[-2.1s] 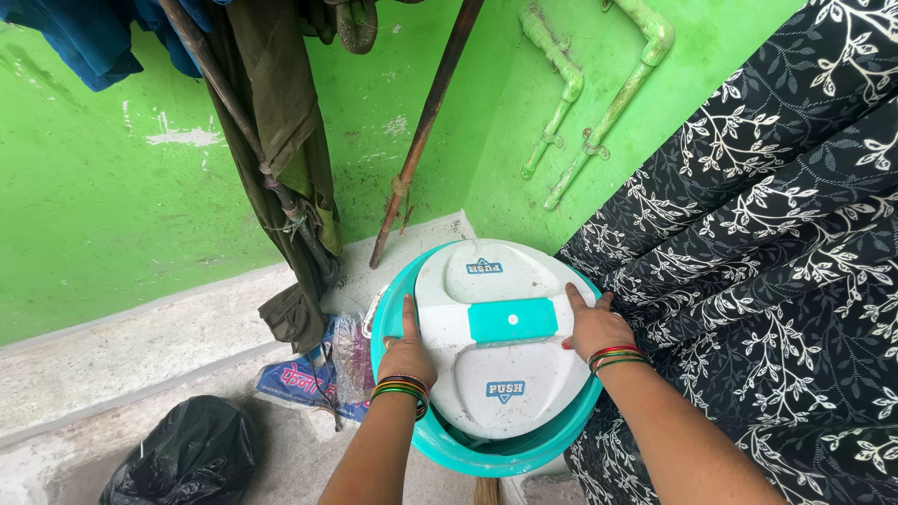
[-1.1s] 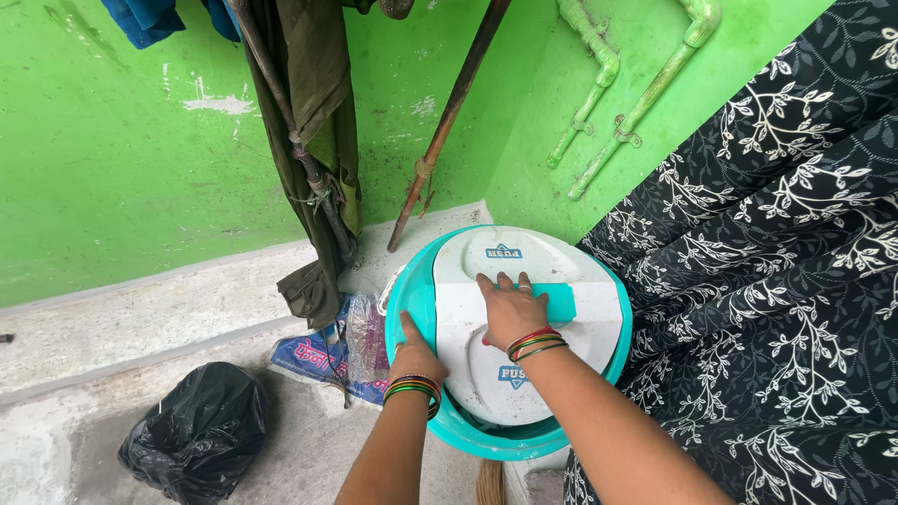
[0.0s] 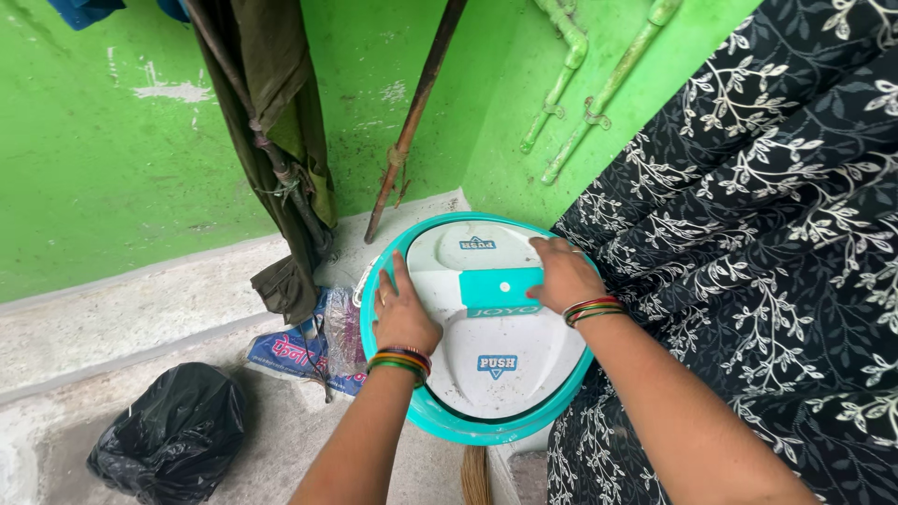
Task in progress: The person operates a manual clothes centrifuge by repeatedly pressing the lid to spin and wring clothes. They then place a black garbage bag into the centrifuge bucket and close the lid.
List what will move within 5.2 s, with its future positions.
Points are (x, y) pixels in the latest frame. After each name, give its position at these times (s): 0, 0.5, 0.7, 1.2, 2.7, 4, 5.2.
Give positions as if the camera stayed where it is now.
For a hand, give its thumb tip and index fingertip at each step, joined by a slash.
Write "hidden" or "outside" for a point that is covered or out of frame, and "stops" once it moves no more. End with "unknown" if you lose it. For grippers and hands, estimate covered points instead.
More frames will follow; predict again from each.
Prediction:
left hand: (430, 327)/(392, 257) (433, 336)/(433, 253) (447, 347)/(431, 254) (447, 349)/(429, 256) (407, 355)/(362, 320) (428, 397)/(377, 362) (451, 382)/(399, 330)
right hand: (531, 295)/(533, 236) (559, 330)/(576, 249) (560, 328)/(570, 249) (544, 332)/(539, 258) (553, 296)/(530, 259) (434, 407)/(435, 412) (568, 397)/(572, 401)

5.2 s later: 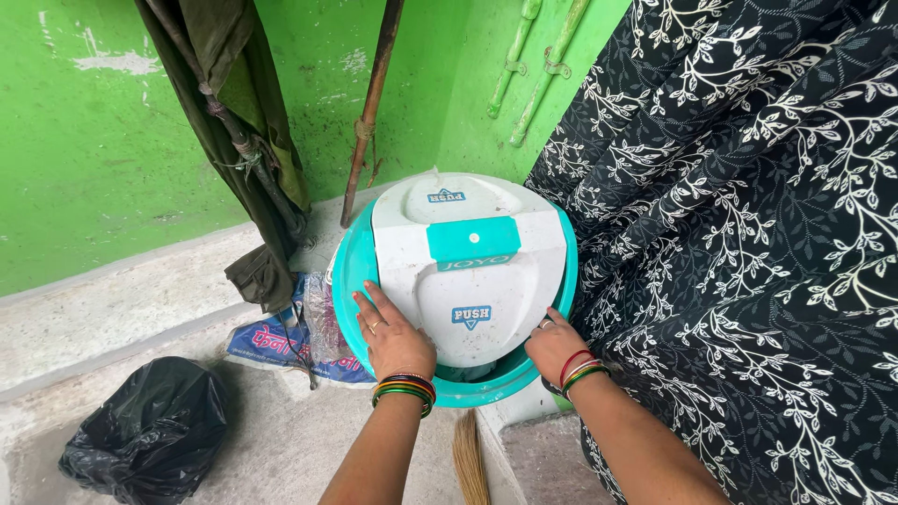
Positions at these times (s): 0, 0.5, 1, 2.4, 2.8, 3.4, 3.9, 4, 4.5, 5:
white swing lid with teal rim: (460, 278) (464, 280) (460, 272) (454, 270) (451, 271) (459, 281) (453, 273) (455, 273) (447, 257) (450, 253)
left hand: (419, 334)/(361, 284) (396, 294)/(361, 245) (384, 273)/(377, 231) (373, 245)/(365, 241) (374, 239)/(363, 235) (383, 227)/(355, 221) (370, 227)/(351, 216) (365, 223)/(350, 216) (364, 224)/(340, 221) (394, 240)/(358, 217)
right hand: (539, 346)/(543, 351) (541, 346)/(543, 345) (556, 229)/(551, 194) (361, 221)/(356, 217) (389, 204)/(379, 197) (508, 192)/(509, 198) (506, 184)/(506, 189) (509, 185)/(508, 192) (521, 190)/(526, 188) (536, 220)/(537, 200)

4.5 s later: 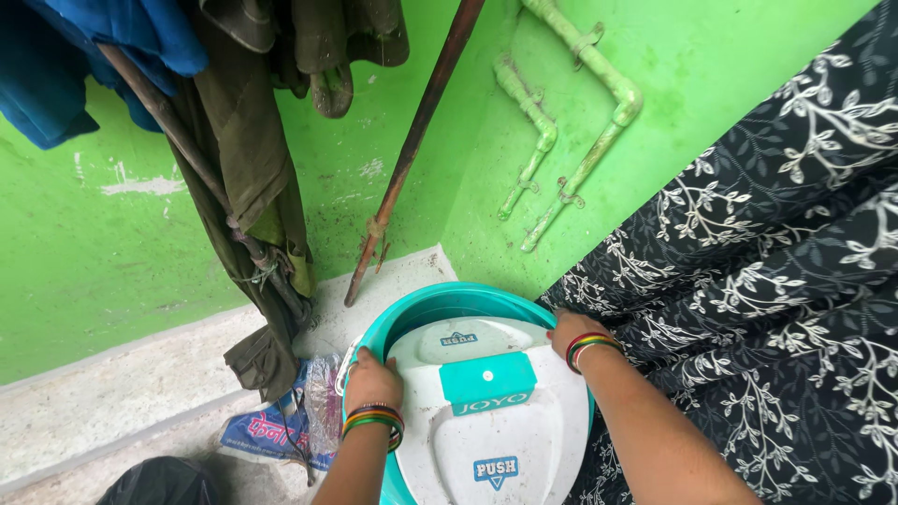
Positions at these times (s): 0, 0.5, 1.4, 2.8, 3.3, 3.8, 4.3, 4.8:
white swing lid with teal rim: (477, 400) (482, 400) (489, 417) (489, 414) (482, 409) (487, 412) stops
left hand: (390, 359)/(364, 352) (424, 387)/(385, 355) (391, 427)/(380, 365) (400, 451)/(378, 376) (424, 485)/(371, 483) (424, 486)/(361, 475) (420, 490)/(355, 467) (401, 457)/(350, 413)
right hand: (556, 328)/(559, 321) (574, 367)/(572, 338) (581, 426)/(607, 334) (601, 413)/(616, 379) (606, 419)/(616, 386) (608, 423)/(617, 396) (553, 434)/(546, 390) (546, 440)/(546, 396)

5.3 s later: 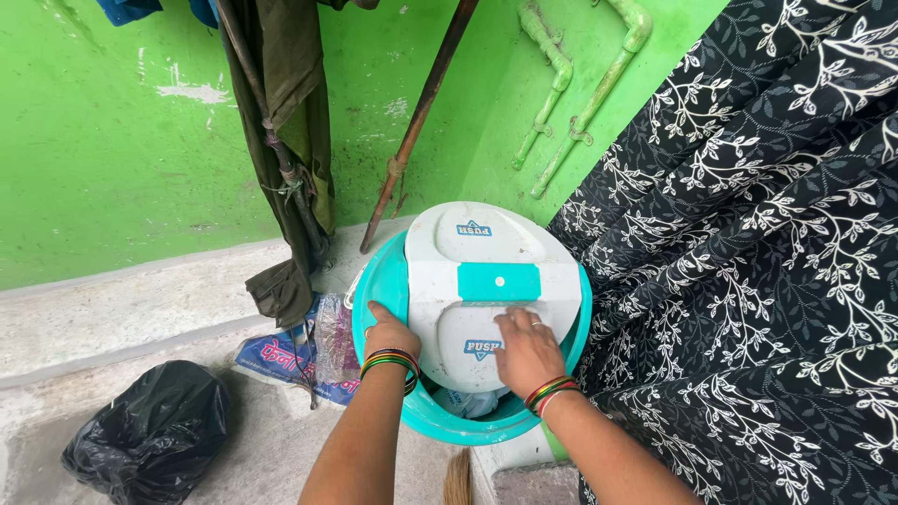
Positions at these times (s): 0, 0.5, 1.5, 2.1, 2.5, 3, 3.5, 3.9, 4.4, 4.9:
white swing lid with teal rim: (477, 314) (479, 315) (488, 305) (478, 294) (481, 259) (488, 257) (438, 295) (89, 347) outside hidden
left hand: (401, 339)/(360, 300) (405, 340)/(363, 305) (410, 330)/(362, 286) (387, 322)/(331, 271) (370, 294)/(305, 237) (335, 299)/(231, 213) (219, 416)/(58, 325) outside unknown
right hand: (498, 351)/(499, 320) (519, 420)/(515, 417) (590, 305)/(615, 288) (605, 275)/(614, 255) (633, 241)/(634, 214) (691, 191)/(704, 168) (683, 162)/(688, 138) (414, 79)/(436, 66) outside outside

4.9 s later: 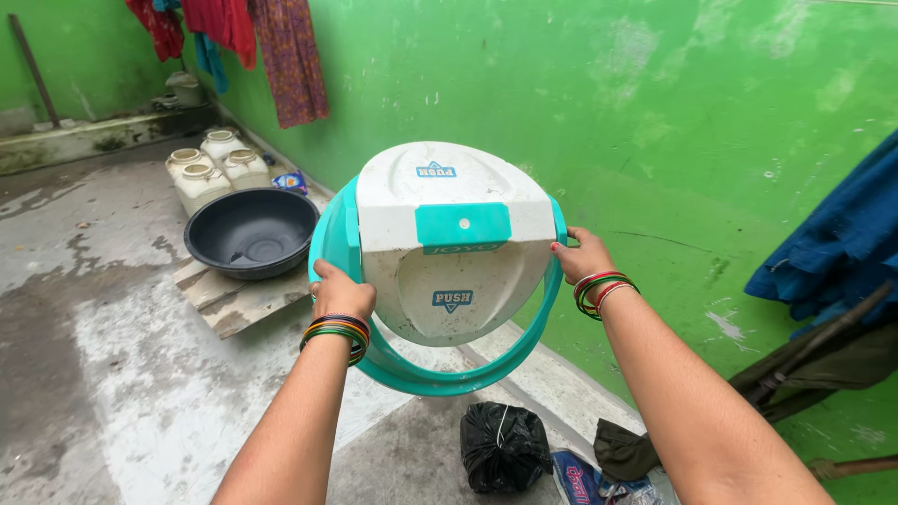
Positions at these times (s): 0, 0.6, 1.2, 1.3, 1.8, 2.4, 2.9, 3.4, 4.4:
white swing lid with teal rim: (442, 264) (394, 305) (390, 353) (391, 368) (389, 386) (388, 393) (388, 398) (391, 399) (383, 396)
tied black garbage bag: (504, 446) (504, 446) (504, 446) (504, 446) (504, 446) (504, 446) (504, 446) (504, 446) (505, 415)
left hand: (362, 290)/(316, 265) (353, 352)/(311, 351) (381, 398)/(350, 412) (383, 412)/(354, 426) (382, 429)/(351, 438) (378, 443)/(346, 447) (375, 451)/(344, 453) (376, 451)/(348, 454) (467, 417)/(457, 386)
right hand: (552, 244)/(559, 231) (461, 288)/(485, 277) (439, 357)/(456, 342) (442, 372)/(460, 360) (438, 392)/(451, 378) (434, 397)/(442, 382) (431, 398)/(437, 383) (431, 398)/(438, 385) (515, 410)/(519, 412)

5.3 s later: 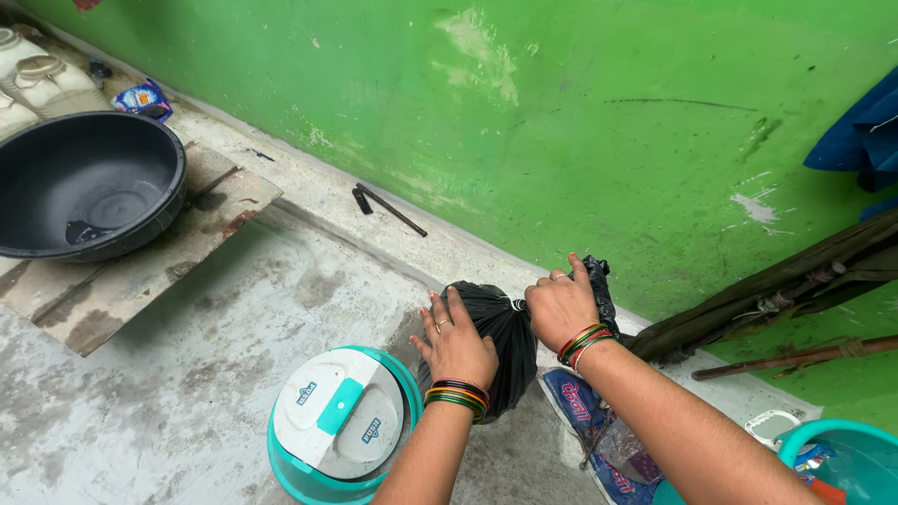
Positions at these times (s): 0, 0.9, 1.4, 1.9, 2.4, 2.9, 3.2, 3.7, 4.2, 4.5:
tied black garbage bag: (494, 348) outside hidden hidden hidden hidden outside outside outside outside
left hand: (486, 345)/(446, 291) outside unknown

